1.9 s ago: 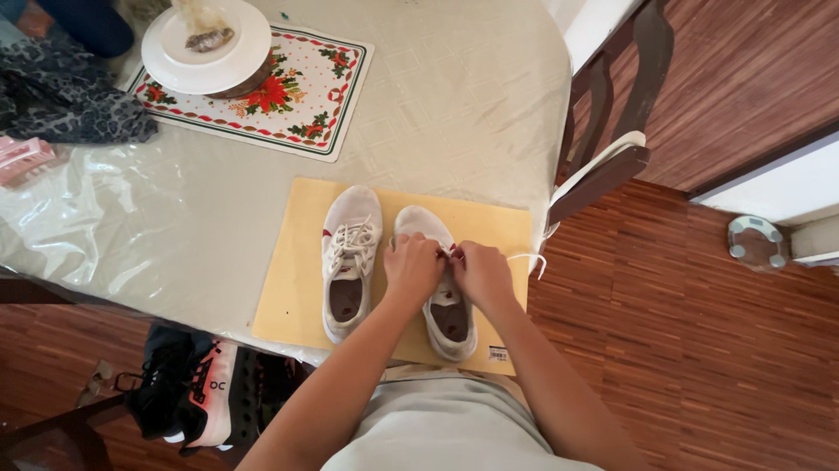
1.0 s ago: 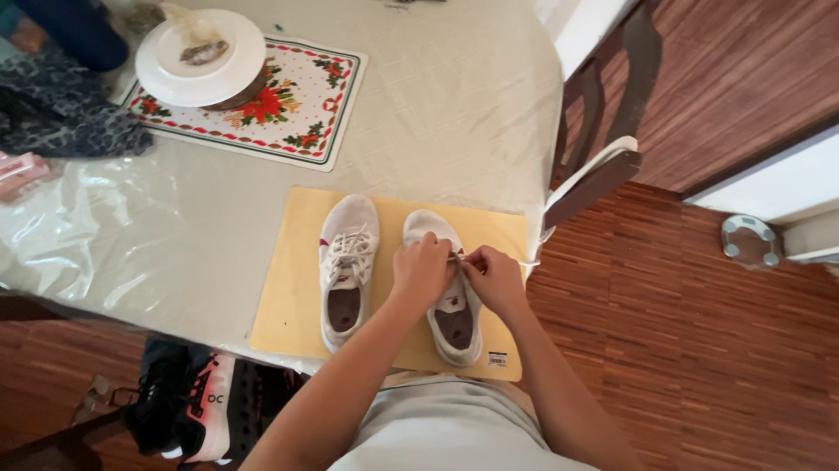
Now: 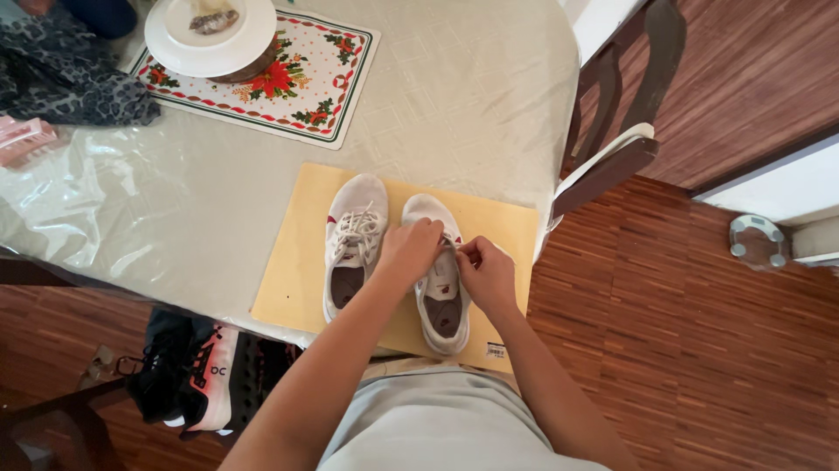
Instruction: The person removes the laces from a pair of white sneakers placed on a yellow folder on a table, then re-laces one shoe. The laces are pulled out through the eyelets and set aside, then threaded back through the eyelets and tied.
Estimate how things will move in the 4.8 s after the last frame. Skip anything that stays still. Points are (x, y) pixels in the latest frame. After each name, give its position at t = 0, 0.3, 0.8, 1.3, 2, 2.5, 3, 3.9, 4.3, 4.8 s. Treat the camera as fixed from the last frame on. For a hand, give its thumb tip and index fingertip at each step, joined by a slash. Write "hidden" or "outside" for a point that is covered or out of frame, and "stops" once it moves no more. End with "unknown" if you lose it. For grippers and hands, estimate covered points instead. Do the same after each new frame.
white sneaker with red logo: (437, 273) (439, 272) (456, 258) (444, 265) (442, 260) (434, 266) (432, 268) (430, 267) (431, 269) (461, 262)
white shoelace: (448, 242) (456, 244) (435, 232) (457, 237) (451, 236) (449, 243) (445, 243) (445, 239) (443, 249) (461, 246)
left hand: (441, 245)/(433, 236) (441, 242)/(441, 243) (401, 226)/(394, 224) (443, 243)/(444, 231) (447, 258)/(438, 261) (435, 246)/(435, 240) (443, 246)/(437, 240) (443, 242)/(439, 238) (437, 236)/(434, 238) (448, 242)/(445, 250)
right hand: (458, 254)/(463, 253) (463, 251)/(468, 252) (482, 235)/(487, 238) (460, 247)/(473, 247) (467, 240)/(478, 248) (451, 244)/(456, 243) (452, 233)/(454, 236) (459, 236)/(458, 242) (442, 262)/(461, 266) (483, 238)/(489, 251)

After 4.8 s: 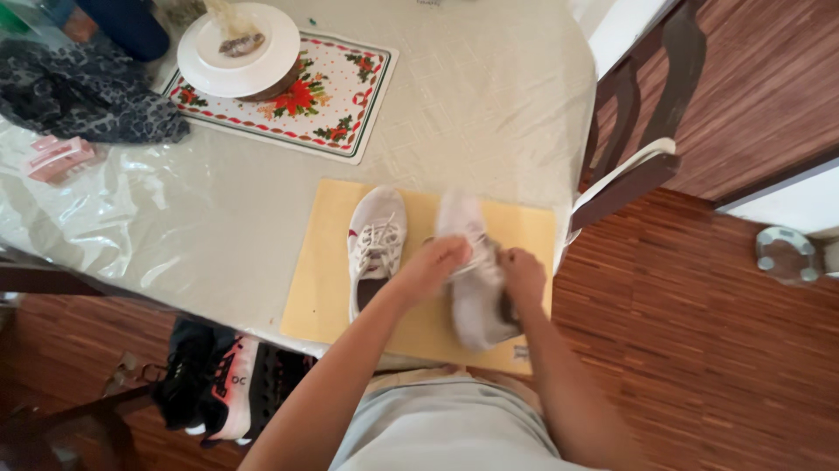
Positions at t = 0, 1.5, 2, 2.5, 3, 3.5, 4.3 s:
white sneaker with red logo: (476, 272) (470, 281) (472, 291) (472, 288) (472, 290) (466, 288) (477, 284)
white shoelace: (476, 256) (453, 254) (461, 261) (474, 260) (462, 265) (459, 262) (473, 254)
left hand: (463, 252)/(460, 260) (450, 276)/(438, 268) (450, 288)/(442, 283) (468, 269)/(465, 267) (457, 261)/(447, 263) (448, 265)/(440, 271) (462, 261)/(452, 267)
right hand: (497, 248)/(504, 261) (463, 267)/(462, 259) (488, 245)/(490, 252) (472, 268)/(473, 258) (468, 258)/(470, 269) (472, 255)/(479, 263) (494, 254)/(491, 251)

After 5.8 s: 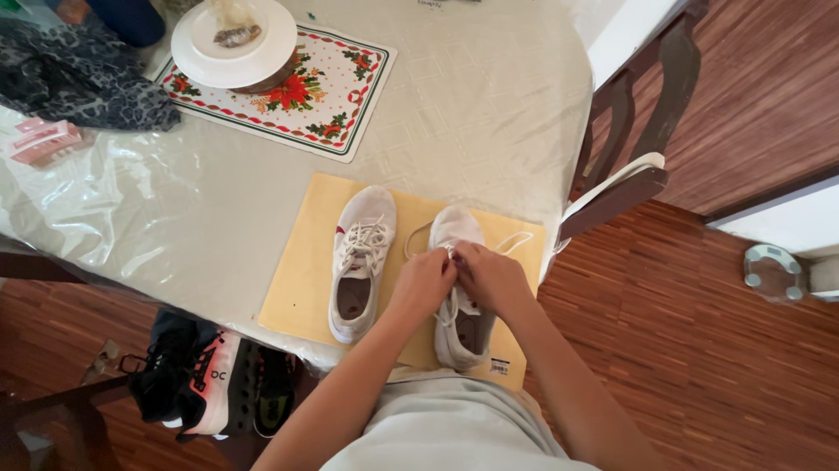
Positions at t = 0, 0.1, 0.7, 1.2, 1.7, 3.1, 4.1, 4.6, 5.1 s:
white sneaker with red logo: (460, 287) (463, 286) (465, 286) (469, 290) (468, 289) (470, 287) (476, 295) stops
white shoelace: (454, 256) (454, 256) (469, 258) (459, 259) (451, 261) (482, 272) (467, 260) (472, 249) (467, 239)
left hand: (452, 263)/(444, 267) (454, 265)/(445, 269) (459, 269)/(451, 263) (453, 262)/(448, 259) (440, 256)/(440, 259) (466, 256)/(470, 247) (463, 219)/(452, 237) (479, 271)/(470, 252) (479, 256)/(474, 256)
right hand: (458, 266)/(460, 253) (461, 273)/(461, 264) (483, 265)/(484, 257) (463, 264)/(462, 254) (460, 262)/(460, 255) (496, 283)/(520, 279) (497, 305)/(491, 285) (478, 255)/(486, 252) (475, 218)/(480, 216)

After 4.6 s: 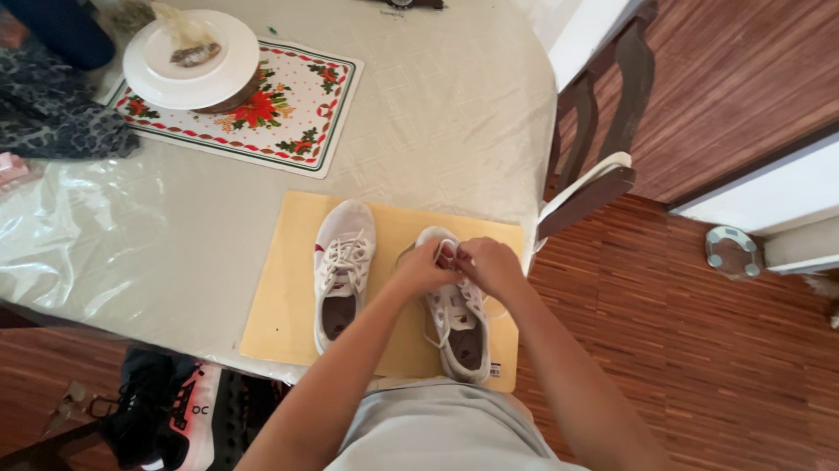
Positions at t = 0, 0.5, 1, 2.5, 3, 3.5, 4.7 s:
white shoelace: (448, 258) (443, 249) (442, 250) (444, 243) (451, 235) (447, 233) (431, 206)
left hand: (457, 279)/(447, 260) (456, 263)/(451, 263) (457, 282)/(449, 258) (455, 280)/(445, 258) (439, 244)/(440, 254) (445, 272)/(435, 237) (450, 284)/(427, 242)
right hand: (454, 263)/(462, 260) (450, 227)/(454, 225) (460, 258)/(461, 253) (445, 262)/(453, 262) (479, 189)/(482, 201) (434, 255)/(435, 258) (452, 170)/(450, 173)

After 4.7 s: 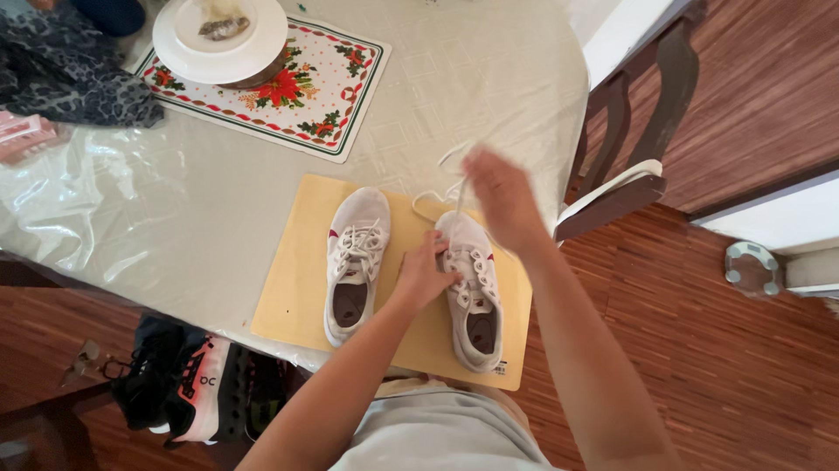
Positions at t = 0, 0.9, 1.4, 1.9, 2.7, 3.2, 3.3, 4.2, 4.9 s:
white shoelace: (450, 198) (425, 203) (422, 204) stops
left hand: (460, 277)/(440, 233) (454, 273)/(444, 235) (453, 275)/(445, 245) (443, 256)/(435, 256) (444, 250)/(435, 250) (442, 254)/(431, 252) (443, 254)/(432, 254) (447, 261)/(440, 254) (446, 277)/(430, 259)
right hand: (474, 163)/(472, 165) (436, 250)/(443, 248) (444, 243)/(452, 248) (445, 283)/(465, 285) (445, 276)/(456, 281) (456, 264)/(453, 262) (450, 271)/(452, 262) (454, 277)/(457, 280) (451, 276)/(447, 272)

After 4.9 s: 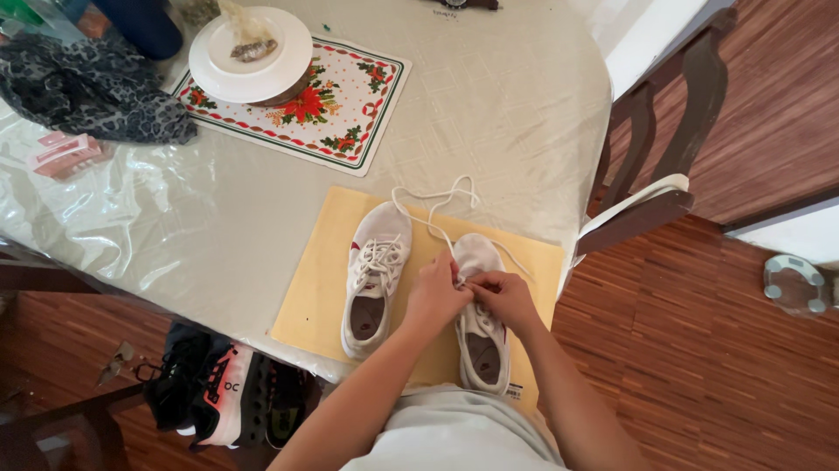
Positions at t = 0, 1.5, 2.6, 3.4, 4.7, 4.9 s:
white sneaker with red logo: (481, 314) (482, 317) (486, 318) (567, 230) (554, 201) (554, 201)
white shoelace: (438, 212) (438, 214) (452, 211) (429, 195) (562, 110) (519, 144)
left hand: (465, 290)/(450, 273) (453, 264)/(456, 275) (438, 218)/(428, 236) (434, 213)/(429, 208) (563, 91)/(549, 90) (521, 132)/(514, 130)
right hand: (472, 288)/(467, 285) (466, 295)/(471, 302) (481, 366)/(506, 323) (597, 247)/(608, 235) (581, 247)/(596, 229) (574, 251)/(587, 233)

